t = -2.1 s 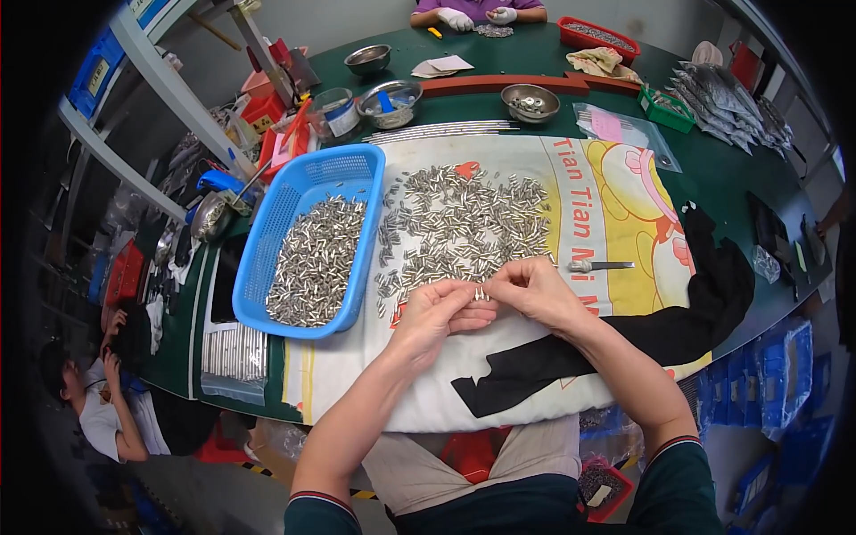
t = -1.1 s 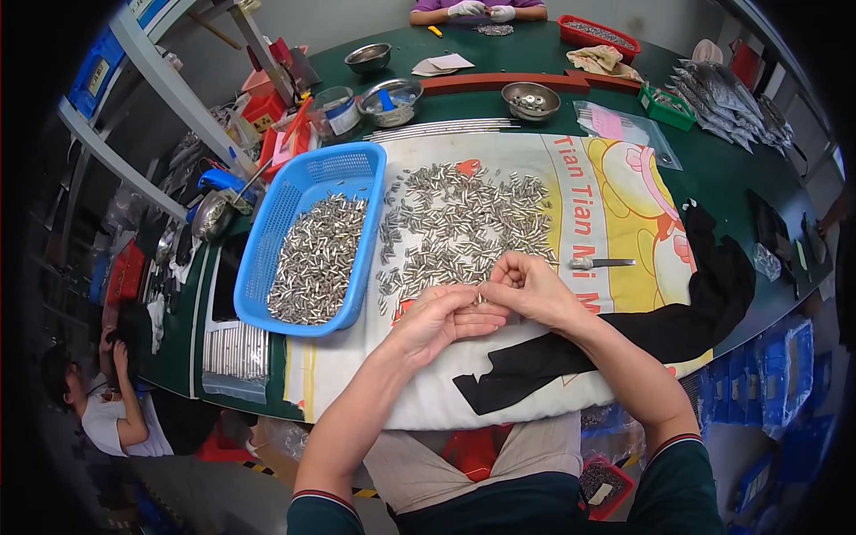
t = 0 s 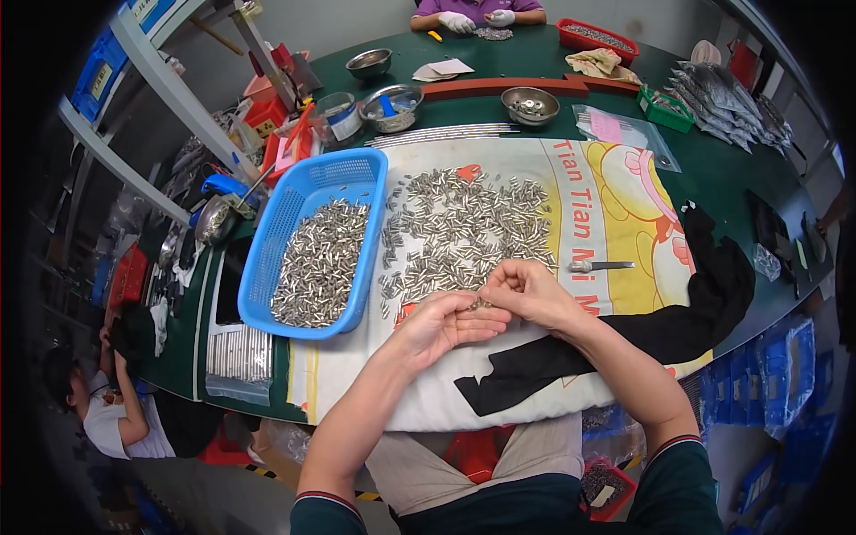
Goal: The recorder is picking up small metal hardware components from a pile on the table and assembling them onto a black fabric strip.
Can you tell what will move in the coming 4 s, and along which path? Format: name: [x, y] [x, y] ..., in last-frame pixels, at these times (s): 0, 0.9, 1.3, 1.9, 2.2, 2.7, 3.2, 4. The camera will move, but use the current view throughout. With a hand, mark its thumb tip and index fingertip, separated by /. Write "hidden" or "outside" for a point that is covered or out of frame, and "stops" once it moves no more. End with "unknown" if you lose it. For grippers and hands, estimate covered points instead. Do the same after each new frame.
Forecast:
left hand: [464, 300]/[489, 300] [470, 290]/[484, 301] [468, 286]/[479, 299] [468, 286]/[476, 296] [468, 288]/[475, 297] [464, 280]/[472, 298] [459, 276]/[463, 299] [459, 301]/[466, 294]
right hand: [481, 294]/[487, 295] [479, 288]/[485, 291] [479, 299]/[482, 291] [477, 298]/[482, 299] [483, 288]/[485, 290] [469, 309]/[477, 304] [479, 293]/[479, 295] [486, 290]/[486, 286]

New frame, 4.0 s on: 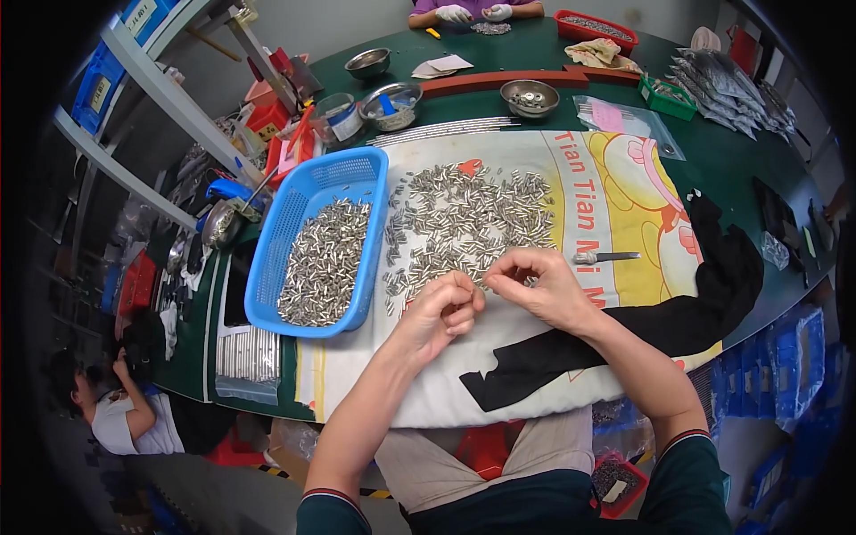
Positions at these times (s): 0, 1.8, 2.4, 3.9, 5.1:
left hand: [463, 295]/[470, 288] [319, 252]/[323, 243] [459, 300]/[456, 295] [457, 316]/[460, 312] [473, 297]/[468, 296]
right hand: [490, 283]/[490, 280] [524, 285]/[526, 283] [504, 287]/[506, 282] [497, 277]/[502, 274] [520, 271]/[524, 268]

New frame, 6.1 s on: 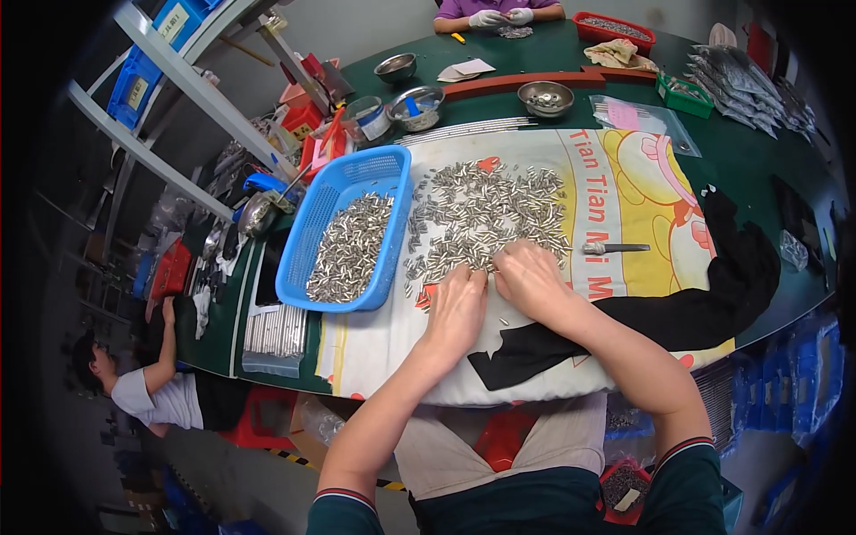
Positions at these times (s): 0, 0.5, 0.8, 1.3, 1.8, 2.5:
left hand: [476, 289]/[477, 286] [481, 300]/[481, 295] [482, 300]/[482, 294] [489, 308]/[486, 302] [473, 272]/[475, 263] [479, 269]/[482, 258]
right hand: [501, 274]/[504, 271] [517, 283]/[515, 282] [517, 283]/[515, 282] [520, 288]/[517, 286] [511, 274]/[509, 271] [495, 269]/[494, 261]

